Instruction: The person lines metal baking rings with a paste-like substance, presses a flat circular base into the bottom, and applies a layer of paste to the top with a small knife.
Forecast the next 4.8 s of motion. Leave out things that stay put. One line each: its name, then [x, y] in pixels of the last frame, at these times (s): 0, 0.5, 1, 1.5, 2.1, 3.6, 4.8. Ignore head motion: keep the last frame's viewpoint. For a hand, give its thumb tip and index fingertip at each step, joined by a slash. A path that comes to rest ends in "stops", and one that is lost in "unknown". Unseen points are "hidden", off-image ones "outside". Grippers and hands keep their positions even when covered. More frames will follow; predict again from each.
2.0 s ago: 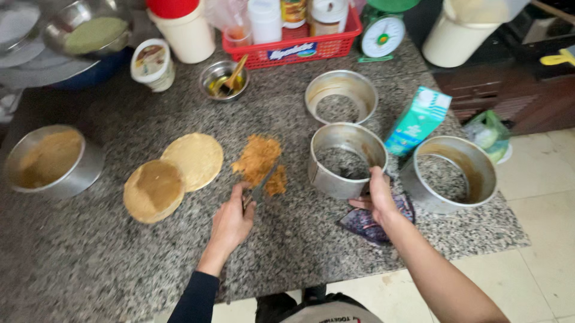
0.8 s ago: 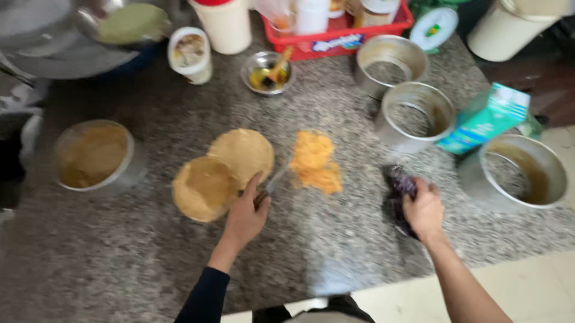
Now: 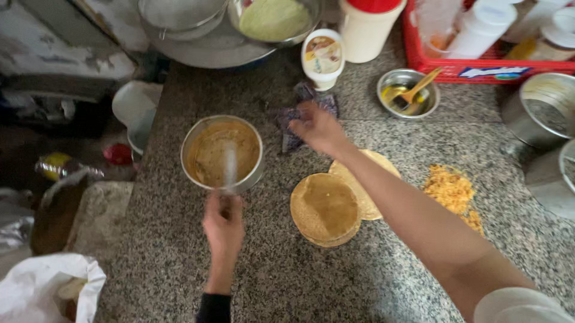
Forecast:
small knife: [229, 175] [198, 163] [318, 174] [428, 208] [521, 234] hidden [395, 213]
metal baking ring with cake residue: [223, 154] [236, 157] [393, 183] [516, 254] outside outside [570, 278]
flat round base with cake residue: [223, 156] [236, 158] [392, 182] [510, 252] outside hidden [357, 196]
left hand: [236, 197]/[223, 182] [211, 177]/[204, 179] [334, 190]/[318, 205] [442, 233]/[436, 228] [526, 263]/[521, 270] outside [378, 225]/[372, 208]
right hand: [291, 124]/[300, 104] [262, 158]/[282, 150] [435, 188]/[450, 169] outside/[571, 236] outside outside outside

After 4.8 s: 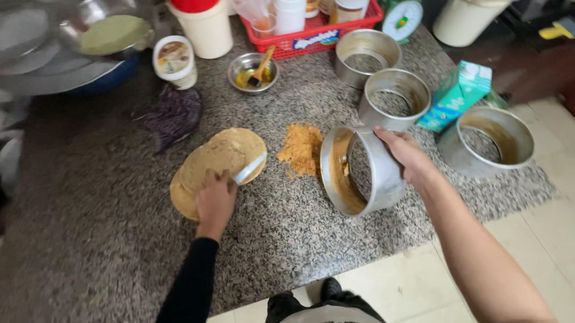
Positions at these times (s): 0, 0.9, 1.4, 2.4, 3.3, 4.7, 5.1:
small knife: [247, 170] [333, 151] [333, 169] [312, 162] hidden hidden hidden
metal baking ring with cake residue: [362, 170] [390, 166] [389, 168] [366, 161] stops
left hand: [235, 185]/[228, 173] [349, 163]/[333, 159] [340, 176]/[333, 180] [296, 173]/[318, 151] [294, 158]/[312, 145] [296, 158]/[318, 140] [299, 154]/[320, 140]
right hand: [378, 128]/[372, 138] [408, 136]/[397, 123] [403, 140]/[398, 127] [355, 128]/[361, 118] [352, 128]/[360, 118] stops

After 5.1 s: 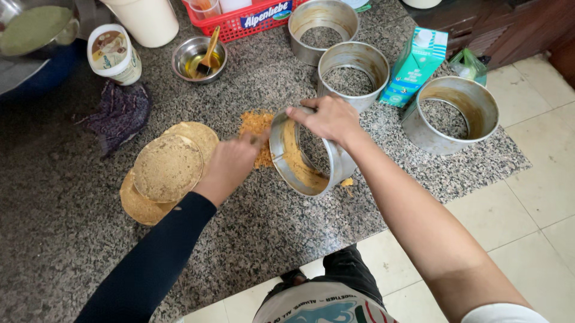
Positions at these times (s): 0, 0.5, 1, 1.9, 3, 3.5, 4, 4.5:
small knife: hidden [274, 158] [275, 119] [274, 156] [281, 154] [276, 143] [268, 142] [259, 142]
metal baking ring with cake residue: [312, 152] [310, 151] [310, 152] [310, 152] [309, 153] [308, 156] [298, 160] [297, 154]
left hand: [243, 148]/[265, 130] [245, 171]/[273, 159] [248, 142]/[271, 120] [257, 156]/[260, 154] [266, 160]/[266, 159] [265, 159]/[263, 159] [243, 157]/[259, 136] [233, 166]/[249, 146]
right hand: [287, 112]/[304, 105] [287, 111]/[303, 104] [287, 111]/[304, 104] [289, 112]/[306, 105] [291, 111]/[309, 106] [288, 114]/[308, 109] [297, 147]/[303, 105] [305, 144]/[307, 109]

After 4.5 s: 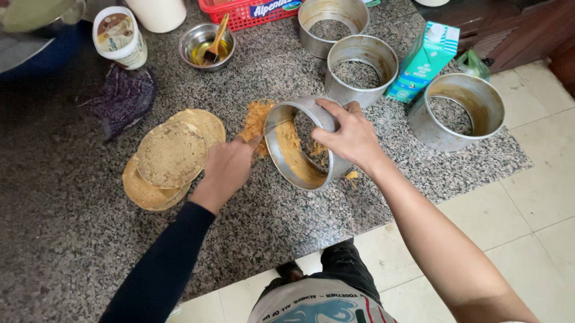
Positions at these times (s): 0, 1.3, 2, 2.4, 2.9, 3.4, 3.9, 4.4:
small knife: [268, 131] [270, 126] [277, 125] [265, 133] [274, 127] [283, 120] stops
left hand: [241, 153]/[258, 135] [236, 150]/[260, 127] [264, 136]/[273, 123] [247, 149]/[251, 147] [270, 123]/[268, 126] [267, 127]/[263, 132] [273, 135]/[271, 139] [271, 138]/[270, 144]
right hand: [316, 134]/[319, 100] [321, 132]/[326, 98] [320, 131]/[327, 98] [322, 133]/[327, 99] [313, 145]/[319, 106] [315, 139]/[321, 103] [320, 139]/[329, 102] [323, 137]/[331, 103]

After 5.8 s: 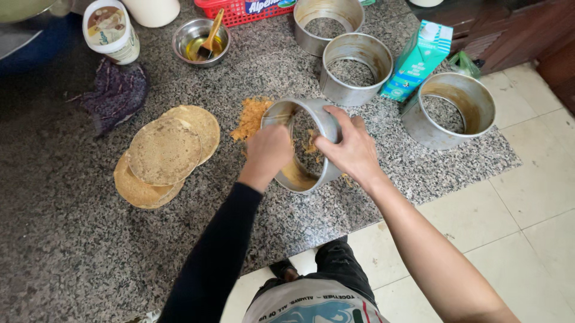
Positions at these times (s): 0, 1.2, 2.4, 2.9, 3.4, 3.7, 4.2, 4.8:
small knife: [289, 121] [263, 128] [262, 127] [252, 169] [263, 162] [259, 134] [269, 132] [274, 159]
left hand: [283, 141]/[283, 143] [241, 149]/[250, 139] [229, 148]/[253, 132] [232, 174]/[262, 167] [244, 177]/[265, 162] [233, 155]/[251, 136] [254, 148]/[267, 125] [259, 170]/[263, 169]
right hand: [317, 141]/[327, 106] [310, 144]/[314, 105] [310, 141]/[312, 104] [311, 141]/[315, 104] [312, 144]/[316, 105] [314, 136]/[338, 115] [310, 154]/[320, 108] [306, 152]/[314, 106]

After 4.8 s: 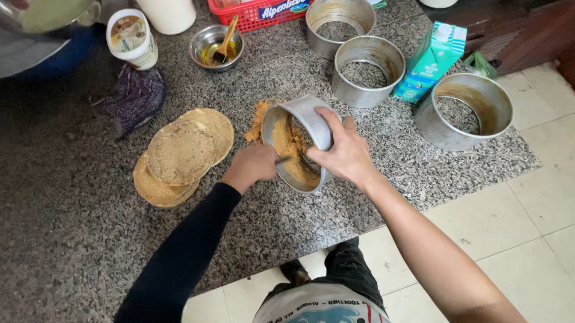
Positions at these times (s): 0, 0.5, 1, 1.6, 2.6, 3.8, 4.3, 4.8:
small knife: [281, 161] [277, 151] [271, 136] [263, 134] [263, 155] [267, 125] [267, 169] [271, 129]
metal baking ring with cake residue: [299, 144] [301, 143] [302, 142] [301, 142] [299, 144] [297, 143] [300, 144] [307, 155]
left hand: [266, 172]/[270, 170] [258, 166]/[262, 159] [253, 147]/[266, 137] [246, 149]/[266, 134] [243, 167]/[265, 151] [242, 152]/[260, 131] [248, 171]/[272, 162] [261, 139]/[273, 123]
right hand: [312, 153]/[319, 108] [316, 148]/[327, 103] [317, 148]/[327, 104] [316, 144]/[321, 101] [310, 143]/[315, 101] [308, 144]/[316, 103] [312, 143]/[319, 102] [314, 139]/[335, 110]

